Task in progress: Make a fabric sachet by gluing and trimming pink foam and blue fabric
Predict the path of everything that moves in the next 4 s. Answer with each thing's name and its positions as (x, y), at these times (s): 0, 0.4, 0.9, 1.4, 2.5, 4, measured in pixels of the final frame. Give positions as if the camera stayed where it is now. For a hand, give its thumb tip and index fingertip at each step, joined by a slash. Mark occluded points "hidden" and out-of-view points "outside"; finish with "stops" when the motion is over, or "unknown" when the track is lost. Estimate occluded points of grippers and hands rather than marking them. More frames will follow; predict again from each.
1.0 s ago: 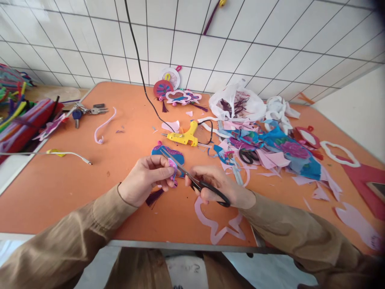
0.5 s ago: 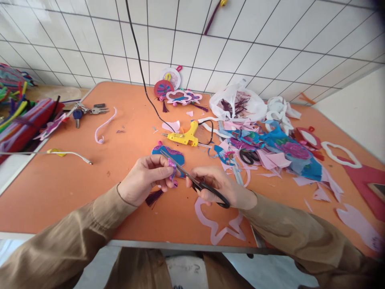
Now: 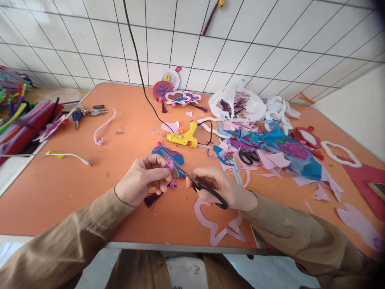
black-handled scissors: (194, 181) (194, 181) (198, 174) (192, 160) (195, 177) (198, 180)
small pink and purple fabric piece: (170, 165) (169, 161) (162, 161) (181, 178) (167, 167) (167, 167)
left hand: (176, 171)/(165, 170) (174, 165)/(165, 168) (171, 160)/(162, 162) (187, 179)/(176, 179) (178, 169)/(169, 173) (173, 169)/(165, 175)
right hand: (192, 198)/(191, 190) (191, 198)/(191, 189) (199, 185)/(192, 180) (183, 181)/(182, 163) (194, 192)/(185, 183) (195, 194)/(189, 188)

